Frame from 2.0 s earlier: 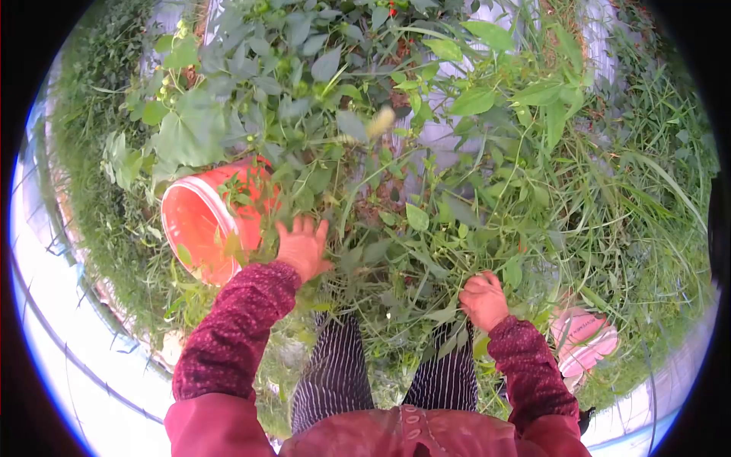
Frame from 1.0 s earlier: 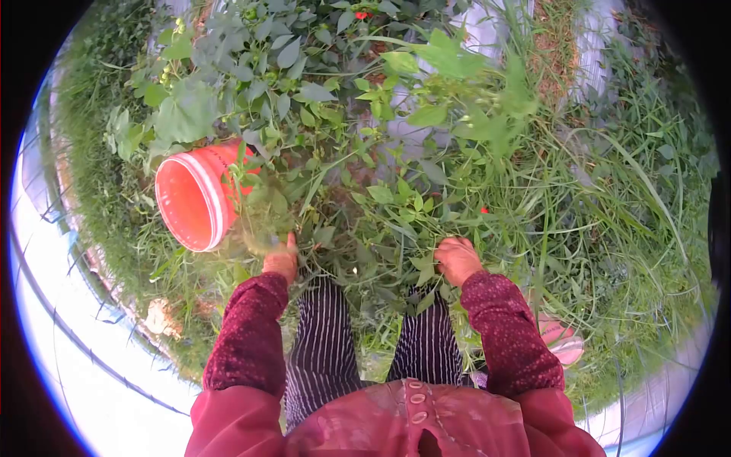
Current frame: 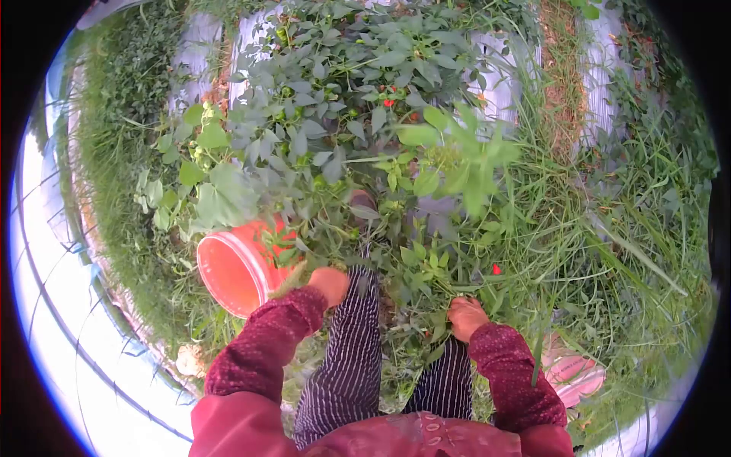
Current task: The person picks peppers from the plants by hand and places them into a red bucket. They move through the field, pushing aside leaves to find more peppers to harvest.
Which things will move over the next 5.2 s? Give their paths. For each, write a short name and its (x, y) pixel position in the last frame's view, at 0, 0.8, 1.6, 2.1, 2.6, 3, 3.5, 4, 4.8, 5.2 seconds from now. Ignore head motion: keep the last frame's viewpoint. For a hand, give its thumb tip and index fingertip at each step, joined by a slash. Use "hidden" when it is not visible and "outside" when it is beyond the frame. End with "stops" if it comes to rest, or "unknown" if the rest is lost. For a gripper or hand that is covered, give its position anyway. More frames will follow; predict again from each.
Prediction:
small green pepper: hidden hidden hidden (247, 249) (281, 225) (314, 201) hidden hidden hidden hidden
left hand: (343, 291)/(337, 292) (239, 181)/(233, 156) (251, 192)/(247, 166) (251, 208)/(253, 189) (257, 217)/(253, 189) (302, 212)/(290, 220) (285, 233)/(279, 242) (285, 183)/(285, 187) (245, 174)/(254, 148) (278, 203)/(280, 188)
right hand: (457, 328)/(450, 322) (294, 184)/(289, 158) (275, 193)/(296, 193) (237, 253)/(246, 262) (282, 209)/(293, 208) (314, 220)/(312, 210) (325, 166)/(333, 174) (302, 175)/(309, 180) (299, 186)/(308, 191) (293, 176)/(297, 184)

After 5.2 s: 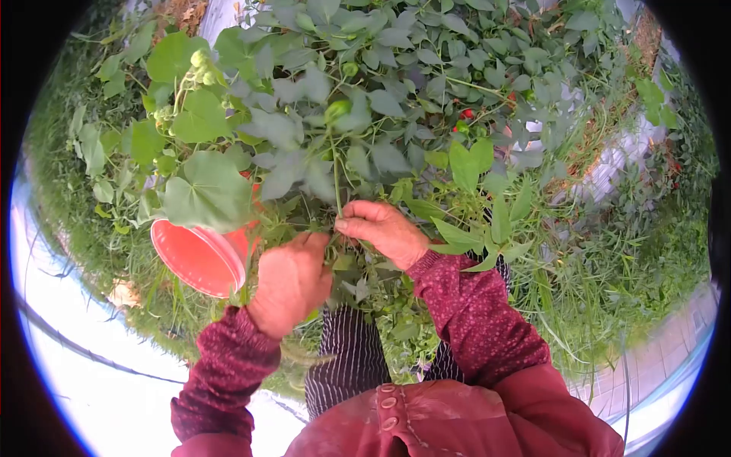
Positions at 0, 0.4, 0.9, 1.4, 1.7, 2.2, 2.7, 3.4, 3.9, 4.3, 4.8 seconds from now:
leafy pepper plant branch: (336, 166) (345, 161) (366, 152) (360, 150) (354, 159) (355, 178) (369, 159) (366, 155) (367, 148) (350, 153) (355, 147)
small green pepper: hidden hidden hidden hidden hidden (349, 263) (362, 198) (372, 204) hidden hidden hidden
left hand: (319, 265)/(320, 241) (287, 218)/(294, 206) (359, 191)/(356, 183) (360, 202)/(359, 181) (351, 224)/(348, 210) (334, 247)/(338, 237) (207, 274)/(199, 267) (345, 162)/(337, 149) (333, 188)/(331, 179) (302, 184)/(305, 170) (359, 132)/(359, 108)
right hand: (338, 224)/(338, 230) (351, 210)/(346, 216) (363, 205)/(353, 208) (364, 176)/(356, 177) (357, 184)/(356, 181) (373, 194)/(365, 188) (376, 161)/(369, 166) (364, 180)/(364, 178) (355, 176)/(353, 168) (343, 199)/(349, 172) (361, 192)/(355, 173)

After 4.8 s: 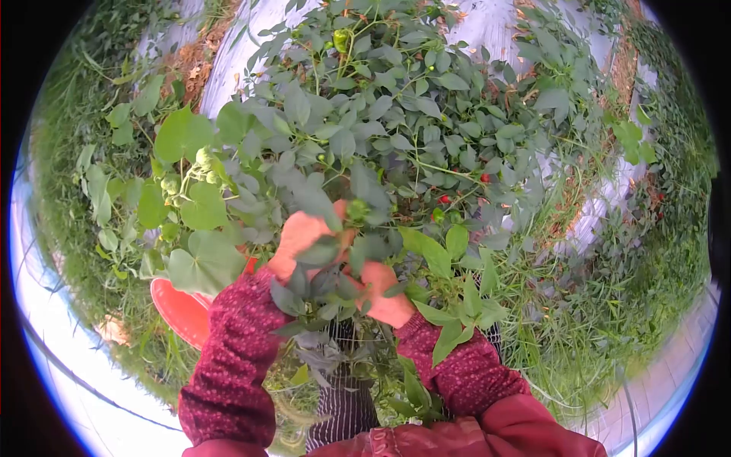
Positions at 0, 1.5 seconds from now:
left hand: (344, 229)/(345, 205) (313, 286)/(322, 264)

